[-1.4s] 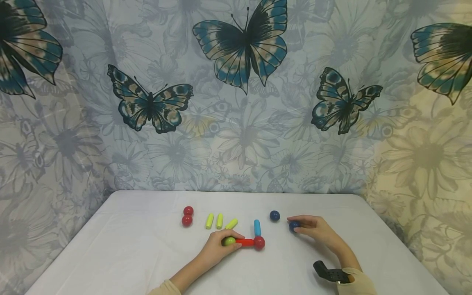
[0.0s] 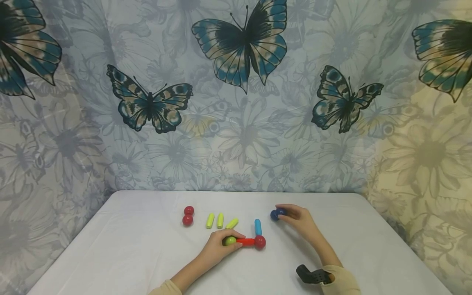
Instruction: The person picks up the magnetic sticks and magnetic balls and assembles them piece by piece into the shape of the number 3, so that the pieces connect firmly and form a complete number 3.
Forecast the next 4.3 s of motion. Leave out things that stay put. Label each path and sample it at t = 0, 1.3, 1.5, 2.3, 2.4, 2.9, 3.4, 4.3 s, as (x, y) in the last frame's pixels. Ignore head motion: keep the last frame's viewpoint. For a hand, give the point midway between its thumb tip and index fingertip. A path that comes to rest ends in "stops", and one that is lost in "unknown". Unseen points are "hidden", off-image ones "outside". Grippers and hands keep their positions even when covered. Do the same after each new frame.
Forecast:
dark blue magnetic ball: (281, 213) (260, 210) (259, 212) (257, 215) stops
right hand: (284, 212) (264, 209) (263, 210) (262, 213) (262, 213) (261, 215) (261, 215) (257, 207)

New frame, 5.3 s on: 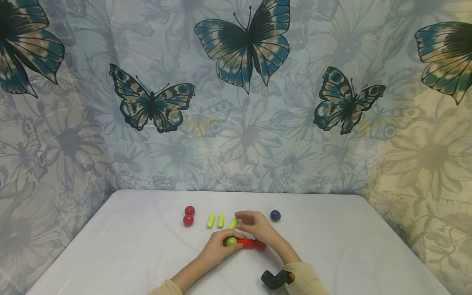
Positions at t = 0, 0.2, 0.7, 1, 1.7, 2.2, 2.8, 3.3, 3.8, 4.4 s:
lime green magnetic stick: (233, 224) (233, 224) (234, 223) (235, 223) (241, 212) (250, 207) (257, 205) (259, 205) stops
right hand: (242, 221) (240, 221) (239, 223) (239, 225) (247, 212) (257, 206) (264, 204) (266, 204) stops

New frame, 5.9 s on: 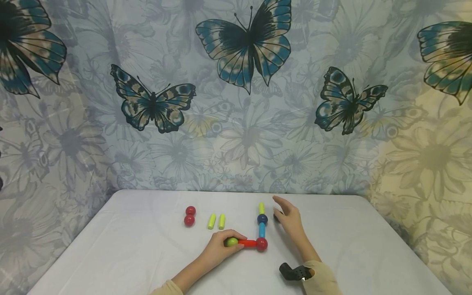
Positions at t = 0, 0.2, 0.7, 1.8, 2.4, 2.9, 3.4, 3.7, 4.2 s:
dark blue magnetic ball: hidden (277, 216) (276, 214) (274, 214) (274, 212) (271, 208) (269, 202) (269, 200) (265, 198)
right hand: (281, 204) (281, 209) (281, 213) (280, 214) (279, 212) (277, 207) (277, 201) (277, 200) (273, 198)

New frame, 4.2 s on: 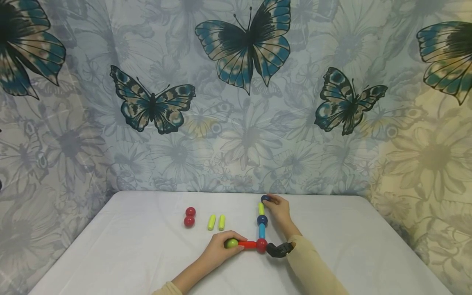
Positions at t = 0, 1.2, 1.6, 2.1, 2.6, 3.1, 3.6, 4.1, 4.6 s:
left hand: (252, 245) (252, 245) (252, 245) (252, 245) (253, 246) (253, 247) (248, 234) (233, 222) (230, 222)
right hand: (273, 199) (268, 199) (268, 199) (269, 201) (270, 207) (268, 211) stops

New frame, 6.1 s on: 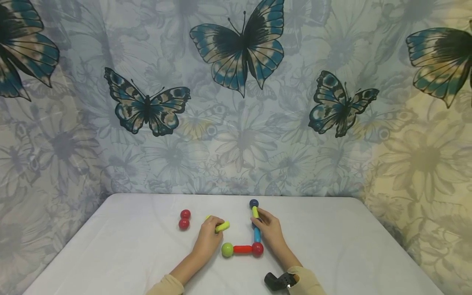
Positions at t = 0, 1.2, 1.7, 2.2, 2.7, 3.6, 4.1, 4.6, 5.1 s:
lime green magnetic stick: (222, 227) (231, 215) (233, 210) (236, 207) (237, 204) (241, 202) stops
left hand: (229, 229) (238, 217) (240, 212) (243, 209) (244, 206) (248, 203) stops

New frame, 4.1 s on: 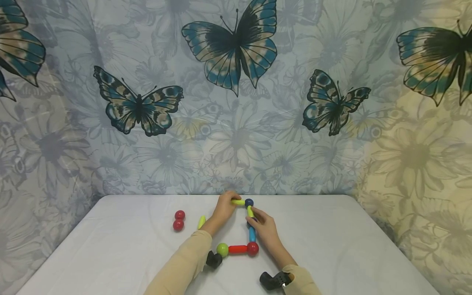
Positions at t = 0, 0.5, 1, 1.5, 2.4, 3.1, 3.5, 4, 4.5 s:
left hand: (244, 203) (243, 203) (242, 203) (235, 201) (215, 200) (197, 205) (188, 209) (186, 212) (186, 213)

